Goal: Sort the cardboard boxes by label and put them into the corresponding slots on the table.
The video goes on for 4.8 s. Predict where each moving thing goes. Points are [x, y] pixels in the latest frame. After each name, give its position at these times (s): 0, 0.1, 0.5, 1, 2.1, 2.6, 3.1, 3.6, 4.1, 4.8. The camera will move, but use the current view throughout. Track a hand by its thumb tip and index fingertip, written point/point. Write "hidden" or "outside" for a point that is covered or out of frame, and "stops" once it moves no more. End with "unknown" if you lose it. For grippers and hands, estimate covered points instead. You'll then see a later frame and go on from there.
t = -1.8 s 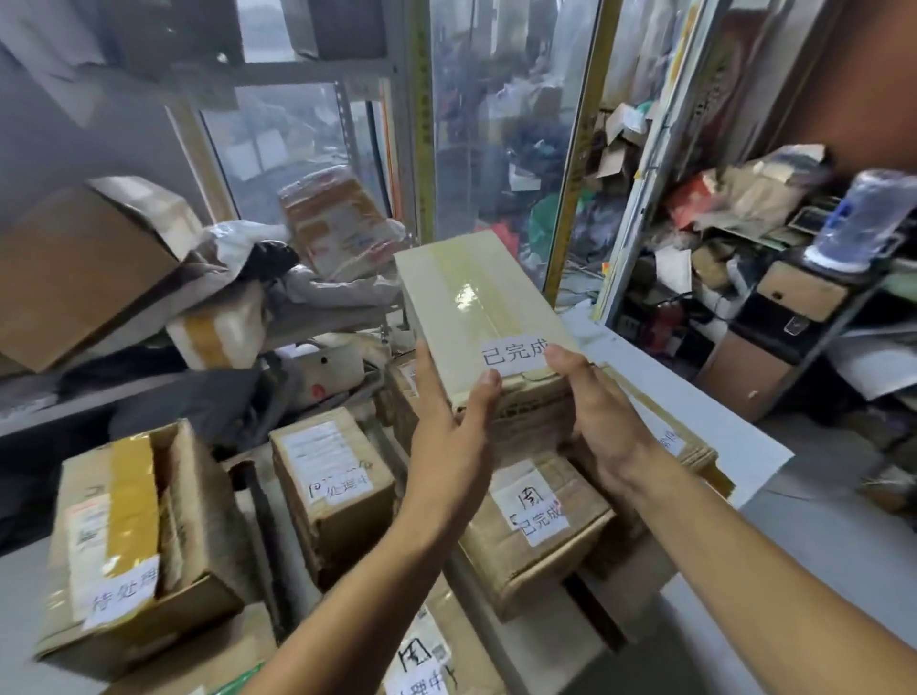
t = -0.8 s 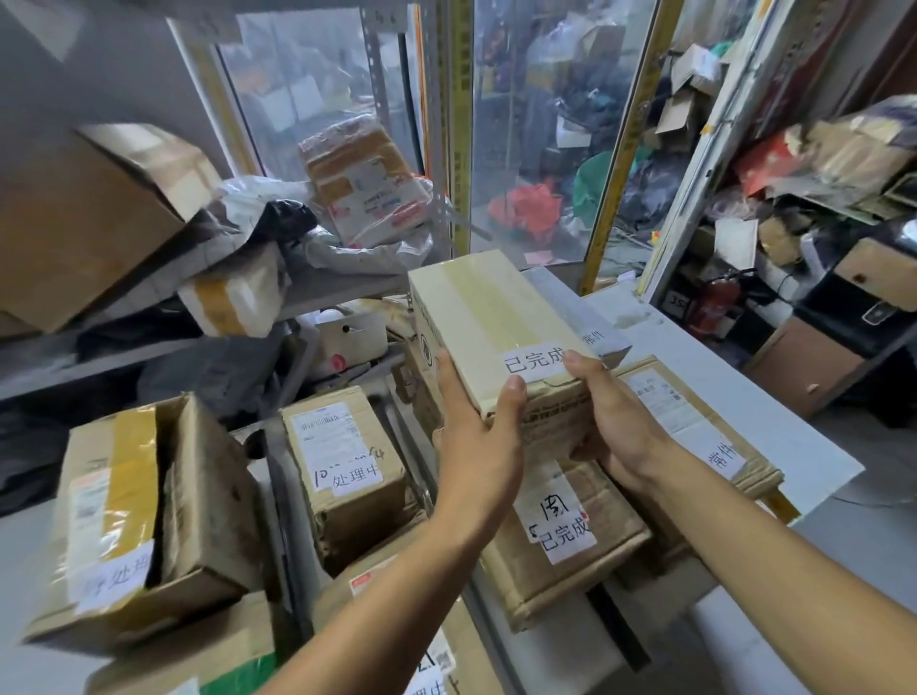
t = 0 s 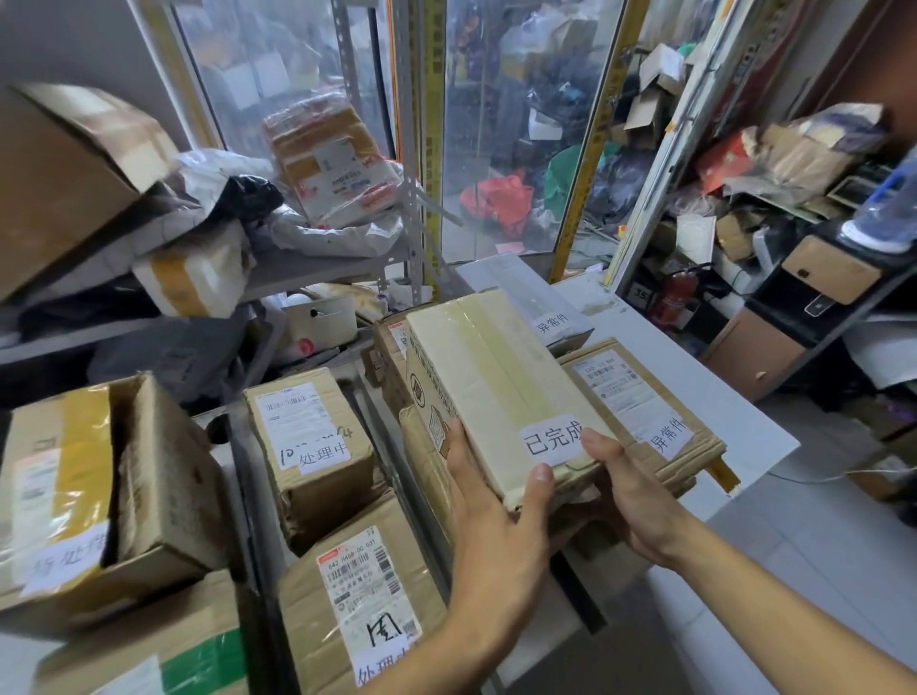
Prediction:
left hand: [554, 464]/[453, 404] [555, 468]/[459, 405] [550, 466]/[461, 405] [478, 461]/[400, 392] unknown
right hand: [576, 423]/[535, 431] [575, 427]/[535, 433] [602, 432]/[572, 410] [551, 434]/[567, 361] outside outside outside outside outside outside

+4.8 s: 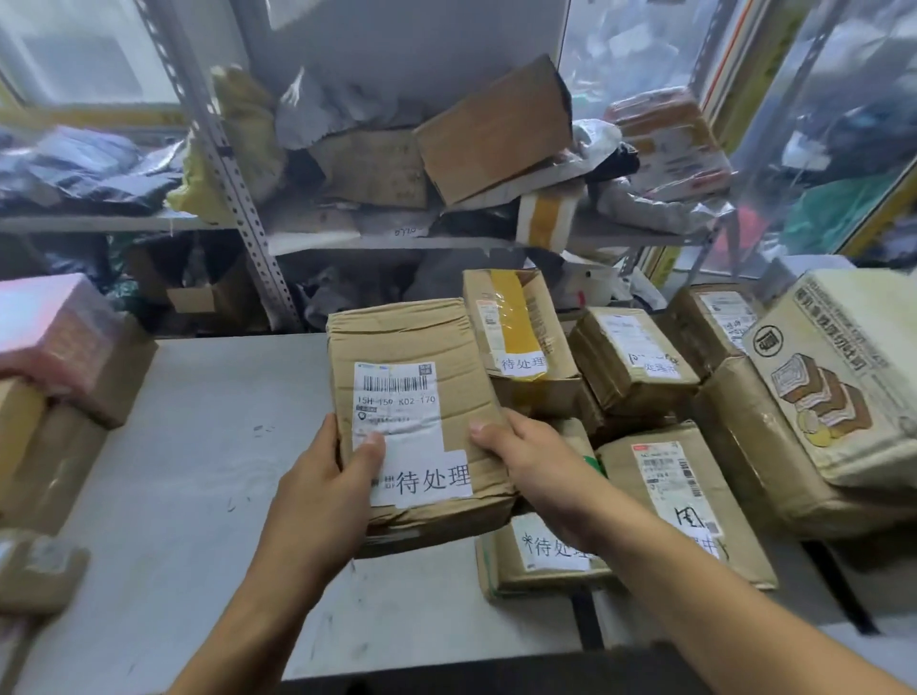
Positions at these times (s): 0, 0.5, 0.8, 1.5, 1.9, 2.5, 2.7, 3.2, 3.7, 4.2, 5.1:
wrinkled brown box labeled 待处理: [418, 423] [522, 489] [555, 482] [556, 482] [552, 444] stops
pink box labeled 已完成: [50, 332] [50, 332] [50, 332] [50, 332] [50, 332] [50, 332] [50, 332] [50, 332] [78, 337] [75, 336] [266, 299]
left hand: [371, 430]/[383, 416] [471, 499]/[489, 473] [513, 487]/[524, 463] [527, 492]/[493, 449] [522, 470]/[467, 423] [198, 427]/[201, 399] outside/[2, 408] outside outside outside [114, 280]/[133, 238]
right hand: [470, 418]/[453, 420] [579, 492]/[554, 496] [612, 485]/[591, 494] [619, 499]/[594, 485] [614, 463]/[636, 409] [271, 428]/[284, 343] [81, 419]/[103, 341] outside/[29, 342] [26, 326]/[56, 328] [36, 318]/[38, 307] [253, 269]/[239, 260]

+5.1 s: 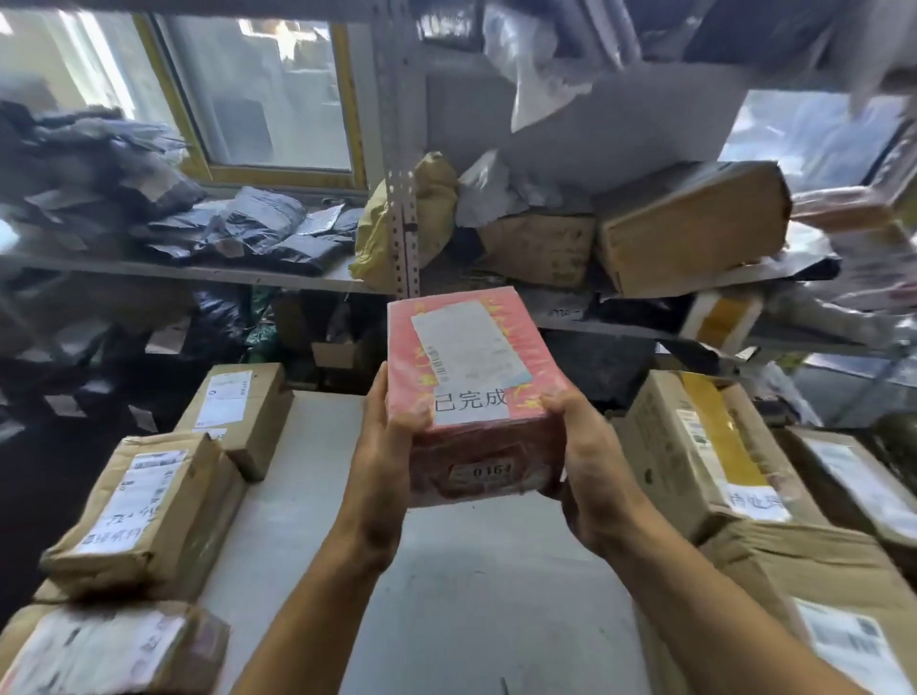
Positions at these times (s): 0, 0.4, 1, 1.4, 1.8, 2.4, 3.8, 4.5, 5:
pink box labeled 已完成: [473, 394] [712, 470] outside outside outside outside outside outside outside
left hand: [430, 406]/[425, 350] [783, 527]/[784, 441] outside outside outside outside outside outside outside
right hand: [547, 396]/[507, 374] outside/[846, 485] outside outside outside outside outside outside outside

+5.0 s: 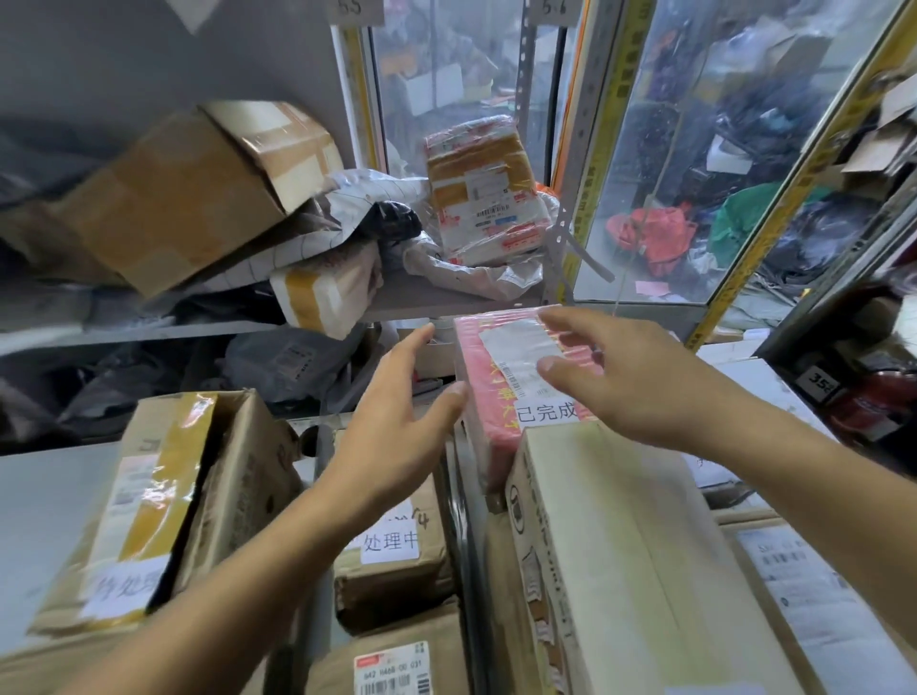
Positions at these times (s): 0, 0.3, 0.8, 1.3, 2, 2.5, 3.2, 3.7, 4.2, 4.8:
left hand: [464, 380]/[433, 319] [305, 416]/[291, 319] outside outside outside outside outside outside outside outside
right hand: [538, 359]/[534, 306] [362, 420]/[369, 326] outside outside outside outside outside outside outside outside

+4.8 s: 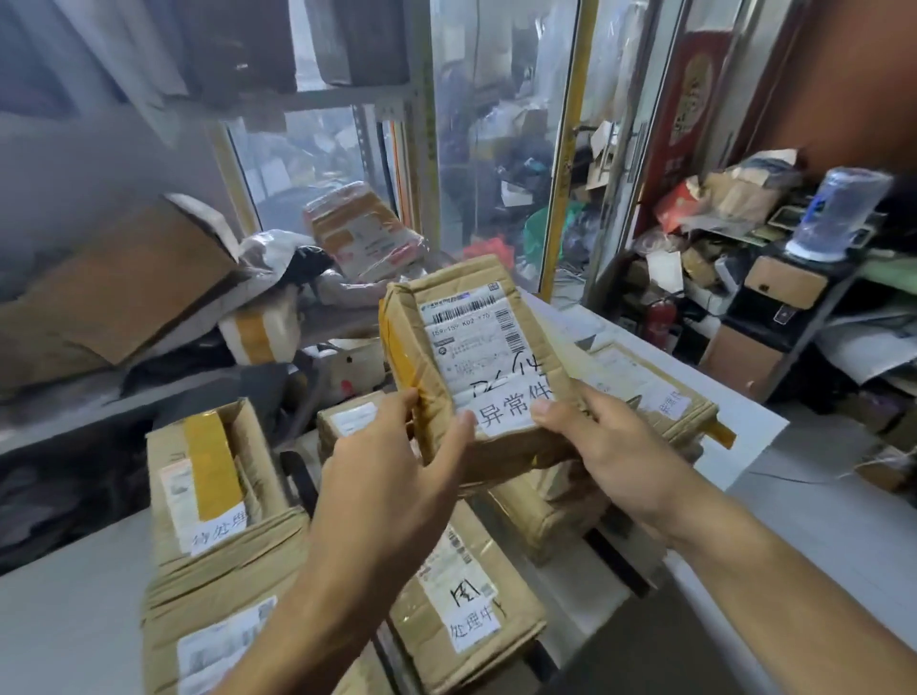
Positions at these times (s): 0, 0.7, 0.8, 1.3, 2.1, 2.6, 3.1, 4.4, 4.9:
yellow-taped brown box labeled 异常件: [480, 370] [552, 266] [546, 281] [531, 309] [524, 294] stops
left hand: [477, 409]/[430, 375] [553, 239]/[532, 242] [546, 248]/[528, 250] [525, 267]/[520, 268] [468, 265]/[455, 253] outside unknown
right hand: [531, 395]/[512, 382] [593, 257]/[591, 271] [584, 271]/[580, 288] [577, 292]/[573, 305] [513, 256]/[513, 216] outside outside outside outside

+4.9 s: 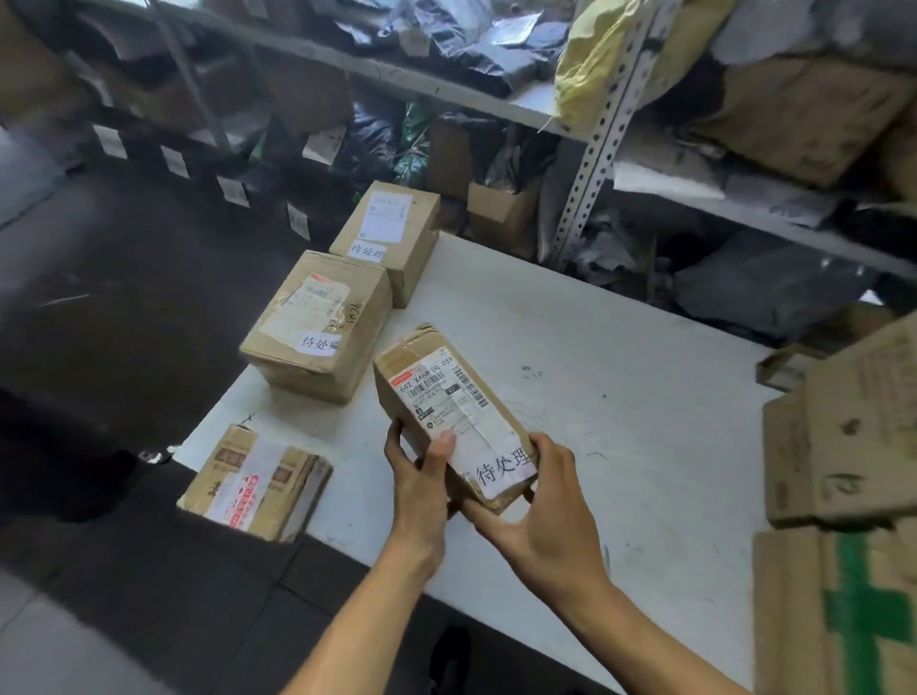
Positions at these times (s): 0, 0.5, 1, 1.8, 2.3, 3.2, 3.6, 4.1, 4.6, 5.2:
narrow brown box labeled 待处理: [456, 418] [680, 476] outside outside outside outside outside outside outside hidden
left hand: [454, 435]/[415, 410] [660, 474]/[623, 420] outside outside outside outside outside outside outside [227, 426]/[219, 390]
right hand: [459, 500]/[511, 433] [677, 519]/[670, 454] outside outside outside outside outside outside outside [331, 471]/[361, 398]

